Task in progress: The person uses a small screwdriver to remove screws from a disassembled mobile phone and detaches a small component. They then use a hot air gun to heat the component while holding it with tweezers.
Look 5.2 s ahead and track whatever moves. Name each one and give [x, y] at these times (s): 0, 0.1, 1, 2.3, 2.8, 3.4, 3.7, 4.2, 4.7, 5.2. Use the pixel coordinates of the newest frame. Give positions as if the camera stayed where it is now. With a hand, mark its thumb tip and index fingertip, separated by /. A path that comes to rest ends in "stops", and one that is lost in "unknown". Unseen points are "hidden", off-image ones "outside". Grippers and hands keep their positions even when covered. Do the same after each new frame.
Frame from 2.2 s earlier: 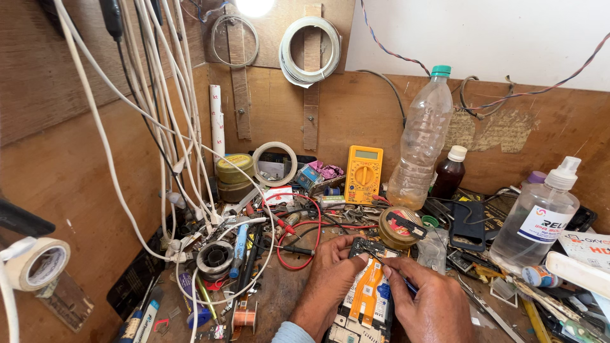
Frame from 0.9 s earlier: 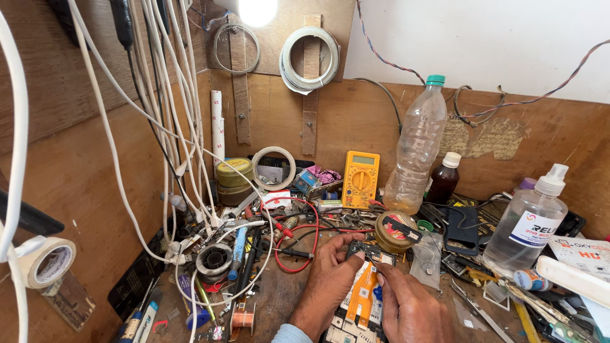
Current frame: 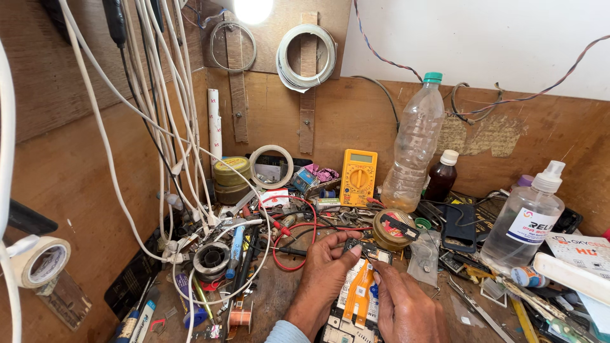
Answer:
disassembled mobile phone: [359, 295] [359, 295] [361, 298] [366, 295] [363, 291] [357, 294] [335, 277] [320, 247] stops
small blue screwdriver: hidden hidden hidden [386, 244] [432, 253] [427, 248] [423, 246] [414, 246] [411, 249] [400, 266]
small dark circuit board: [367, 250] [367, 249] [368, 252] [362, 245] [407, 247] [398, 250] [395, 246] [386, 251] [382, 252] [380, 251]
left hand: [359, 248]/[362, 236] [359, 248]/[361, 235] [361, 255]/[365, 239] [368, 254]/[369, 239] [352, 249]/[358, 237] [349, 254]/[349, 246] [333, 226]/[322, 223] [310, 209]/[305, 198] [366, 242]/[365, 240] [370, 241]/[376, 244]
right hand: [378, 281]/[377, 257] [381, 284]/[377, 258] [391, 271]/[391, 251] [373, 246]/[380, 249] [414, 254]/[415, 251] [408, 254]/[402, 261] [406, 252]/[400, 253] [399, 256]/[392, 257] [395, 257]/[388, 258] [387, 265]/[392, 257]

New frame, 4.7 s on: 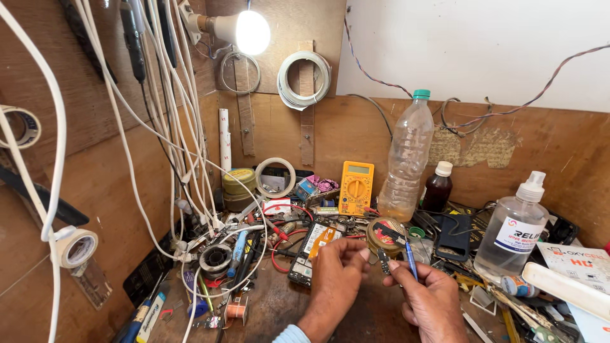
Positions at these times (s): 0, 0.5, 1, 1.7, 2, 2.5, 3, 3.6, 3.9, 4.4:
small blue screwdriver: [411, 258] [397, 274] [415, 272] [399, 275] [414, 256] [428, 295] [448, 317] [448, 317] [448, 317] hidden
small dark circuit board: [384, 261] [379, 260] [386, 262] [381, 268] [374, 257] [388, 269] [394, 278] [396, 269] [396, 266] [373, 256]
worn cleaning toothbrush: hidden hidden hidden hidden [520, 308] [520, 308] [520, 308] [530, 309] [536, 272] [392, 253]
left hand: [366, 250]/[366, 249] [369, 249]/[376, 253] [374, 254]/[381, 243] [382, 265]/[382, 249] [379, 261]/[380, 244] [386, 272]/[392, 263] [388, 274]/[397, 263] [385, 268]/[396, 258] [390, 265]/[398, 256] [369, 253]/[376, 242]
right hand: [396, 266]/[390, 268] [386, 274]/[392, 266] [394, 274]/[399, 266] [383, 284]/[390, 277] [414, 266]/[414, 273] [436, 302]/[446, 297] [539, 327]/[553, 309] [558, 332]/[567, 324] [564, 289]/[571, 289] [409, 266]/[410, 240]

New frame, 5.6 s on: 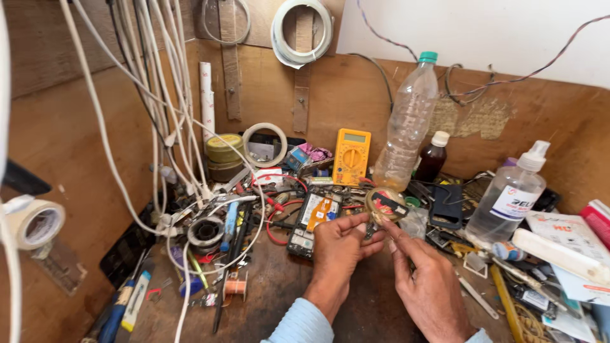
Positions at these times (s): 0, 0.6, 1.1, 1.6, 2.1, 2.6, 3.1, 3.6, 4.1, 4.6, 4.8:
small dark circuit board: [371, 227] [368, 227] [368, 226] [377, 230] [395, 235] [374, 234] [367, 231] [373, 231] [376, 232] [368, 233] [370, 232]
worn cleaning toothbrush: [386, 227] [390, 230] [390, 231] [406, 229] [417, 240] [408, 225] [387, 238] [391, 229] [396, 228] [388, 236] [390, 235]
left hand: [362, 224]/[371, 214] [359, 225]/[367, 215] [358, 222]/[363, 211] [368, 227]/[368, 211] [383, 230]/[390, 228] [361, 225]/[376, 221] [359, 224]/[364, 211] [362, 223]/[366, 207] [365, 224]/[355, 202] stops
right hand: [394, 254]/[381, 221] [392, 251]/[383, 220] [393, 253]/[383, 222] [405, 242]/[406, 230] [397, 246]/[400, 241] [406, 240]/[407, 224] [388, 252]/[380, 220] [394, 248]/[389, 218] [395, 248]/[389, 219] [388, 251]/[382, 224] [389, 250]/[383, 223]

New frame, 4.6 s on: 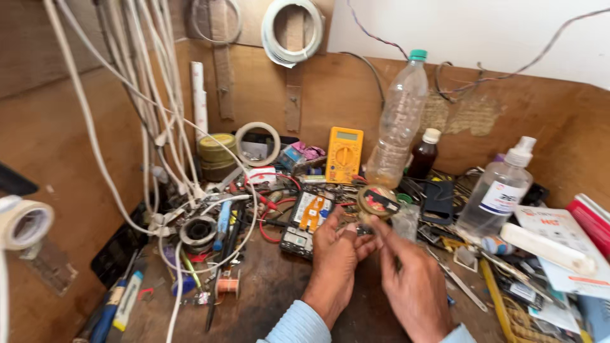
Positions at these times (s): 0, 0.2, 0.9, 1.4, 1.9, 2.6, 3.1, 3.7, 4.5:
small dark circuit board: [361, 230] [363, 229] [355, 227] [359, 218] [352, 224] [365, 225] [384, 228] [363, 222] [362, 221]
worn cleaning toothbrush: [378, 232] [380, 230] [364, 238] [376, 228] [362, 238] [397, 224] [412, 225] [392, 221] [399, 220]
left hand: [355, 225]/[346, 200] [355, 224]/[348, 202] [347, 219]/[338, 201] [349, 214]/[348, 202] [348, 222]/[350, 206] [352, 219]/[341, 200] [374, 221]/[373, 210] [352, 218]/[359, 212] [351, 219]/[361, 214]
right hand: [381, 247]/[374, 221] [382, 246]/[376, 219] [381, 248]/[373, 217] [382, 243]/[374, 217] [375, 248]/[369, 222] [397, 230]/[398, 214] [398, 229]/[395, 238] [394, 234]/[392, 212] [397, 227]/[399, 221]

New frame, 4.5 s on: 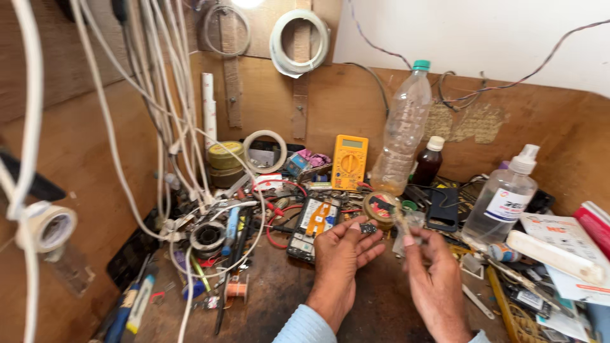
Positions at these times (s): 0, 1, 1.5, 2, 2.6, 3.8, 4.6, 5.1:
small dark circuit board: [368, 228] [369, 234] [372, 238] stops
worn cleaning toothbrush: [404, 227] [393, 231] [387, 231] [383, 241] [398, 229] [386, 238] stops
left hand: [357, 226]/[366, 221] [360, 219]/[367, 221] [366, 229]/[370, 232] [367, 227]/[371, 230] [372, 226]/[381, 232] [368, 230]/[370, 236] stops
right hand: [403, 234]/[405, 229] [399, 244]/[395, 221] [390, 248]/[386, 226] [387, 252]/[383, 224] [400, 241]/[400, 215] [388, 250]/[384, 225] stops

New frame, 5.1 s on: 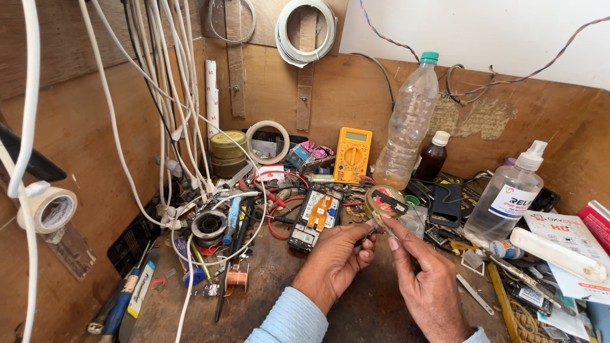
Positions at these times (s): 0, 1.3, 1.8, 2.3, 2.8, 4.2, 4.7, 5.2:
small dark circuit board: [369, 233] [375, 229] [368, 234] [374, 232] [390, 243] [402, 238] [392, 240] [394, 241]
worn cleaning toothbrush: [388, 232] [392, 230] [383, 238] [397, 226] [412, 229] [429, 232] [424, 233] [424, 233]
left hand: [369, 224]/[370, 230] [372, 222]/[374, 227] [370, 224]/[371, 229] [373, 223]/[380, 228] [394, 230]/[381, 214] [394, 230]/[400, 223] [386, 221]/[388, 239] [387, 224]/[390, 240]
right hand: [391, 244]/[388, 219] [395, 246]/[395, 217] [391, 245]/[387, 221] [402, 239]/[401, 214] [404, 238]/[400, 252] [419, 234]/[410, 243] [411, 237]/[403, 242] [412, 238]/[403, 244]

